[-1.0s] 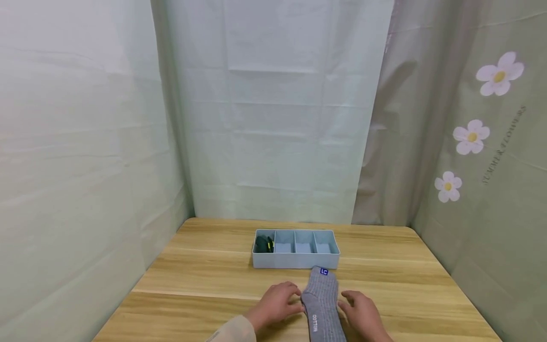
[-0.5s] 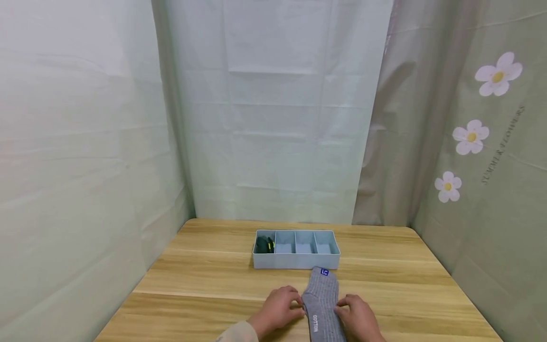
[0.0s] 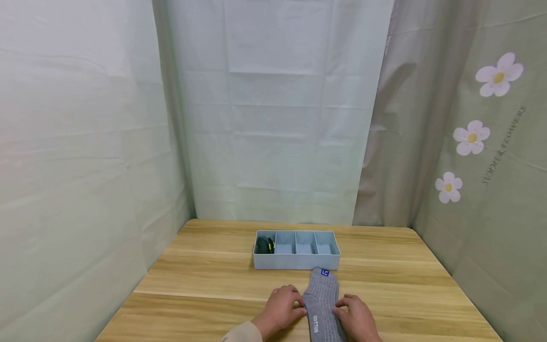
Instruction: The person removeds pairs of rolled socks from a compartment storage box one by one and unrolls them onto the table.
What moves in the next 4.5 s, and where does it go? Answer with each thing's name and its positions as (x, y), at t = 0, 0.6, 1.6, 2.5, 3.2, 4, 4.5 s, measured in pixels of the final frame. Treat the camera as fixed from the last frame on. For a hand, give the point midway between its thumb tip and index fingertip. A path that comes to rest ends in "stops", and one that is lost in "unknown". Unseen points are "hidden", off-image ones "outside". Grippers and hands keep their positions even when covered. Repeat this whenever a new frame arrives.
gray ribbed sock with blue label: (322, 306) (324, 306) (330, 306) hidden (362, 309) (357, 309) (354, 305)
gray ribbed sock with blue label: hidden hidden (314, 315) (325, 310) stops
left hand: (297, 312) (297, 313) (303, 316) (303, 316) (313, 320) (307, 305) (296, 280)
right hand: (326, 311) (330, 307) (337, 308) unknown

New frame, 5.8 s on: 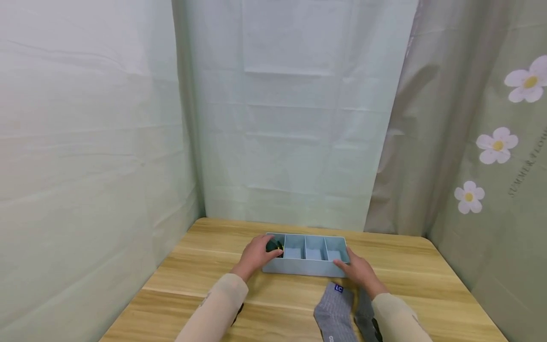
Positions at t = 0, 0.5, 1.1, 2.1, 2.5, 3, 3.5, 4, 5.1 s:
dark green pair of socks: (274, 246) (276, 244) (278, 244) (279, 243) (280, 242) (280, 245) (279, 245) (279, 243) (279, 232)
left hand: (269, 245) (270, 242) (272, 241) (271, 244) (270, 246) (269, 252) (267, 252) (268, 251) (269, 233)

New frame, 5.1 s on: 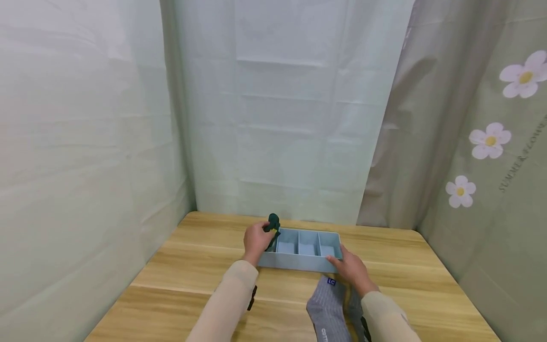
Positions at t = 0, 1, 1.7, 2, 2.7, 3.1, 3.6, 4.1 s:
dark green pair of socks: (273, 228) (300, 240) (297, 250) (293, 256) (278, 295) (272, 314) stops
left hand: (263, 229) (290, 234) (288, 249) (278, 254) (265, 288) (258, 307) stops
right hand: (327, 251) (307, 231) (296, 243) (292, 250) (277, 284) (273, 300) (273, 300) (273, 311)

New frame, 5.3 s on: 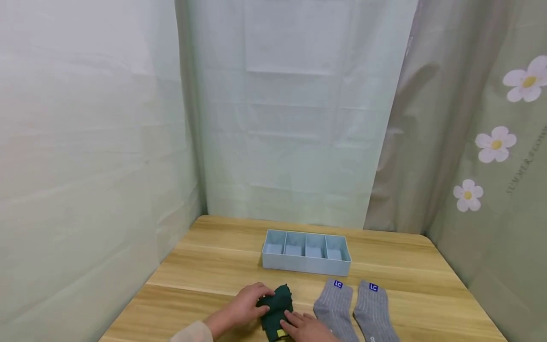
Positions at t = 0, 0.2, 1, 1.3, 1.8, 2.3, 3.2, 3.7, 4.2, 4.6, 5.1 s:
dark green pair of socks: (277, 310) (276, 310) (274, 307) (273, 308) (274, 307) (271, 304) (271, 303) (270, 301) stops
left hand: (263, 304) (264, 306) (258, 298) (259, 296) (261, 300) (252, 290) (253, 291) (247, 283) (244, 282) (248, 283) (241, 277)
right hand: (272, 340) (272, 340) (269, 325) (268, 327) (268, 329) (268, 330) (269, 329) (269, 329) (264, 328) stops

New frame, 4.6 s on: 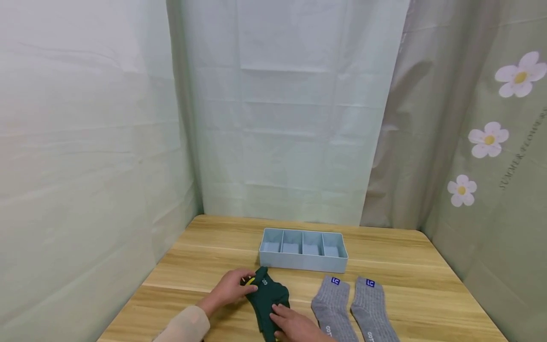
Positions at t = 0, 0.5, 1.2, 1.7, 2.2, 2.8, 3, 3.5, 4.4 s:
left hand: (245, 282) (238, 276) (237, 276) (237, 276) (230, 269) (234, 267) (237, 275) (236, 276) (231, 270)

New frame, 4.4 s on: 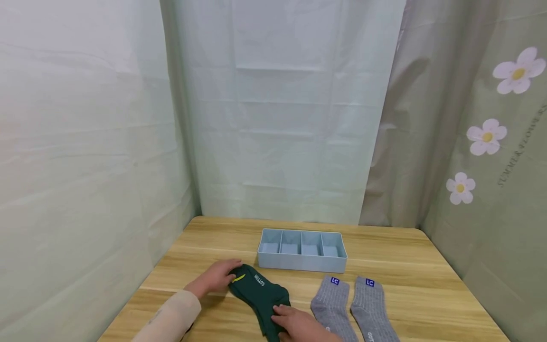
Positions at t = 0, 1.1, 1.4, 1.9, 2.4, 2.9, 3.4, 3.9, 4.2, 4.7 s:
dark green pair of socks: (261, 295) (257, 296) (258, 295) (259, 295) (262, 295) (262, 298) (267, 299) (269, 298) (271, 297) (275, 298)
left hand: (229, 272) (219, 290) (216, 297) (214, 308) (222, 303) (223, 315) (229, 326) (245, 308) (245, 315) (250, 329)
right hand: (263, 330) (270, 330) (276, 321) (280, 312) (266, 320) (274, 314) (279, 306) (273, 306) (276, 307) (281, 301)

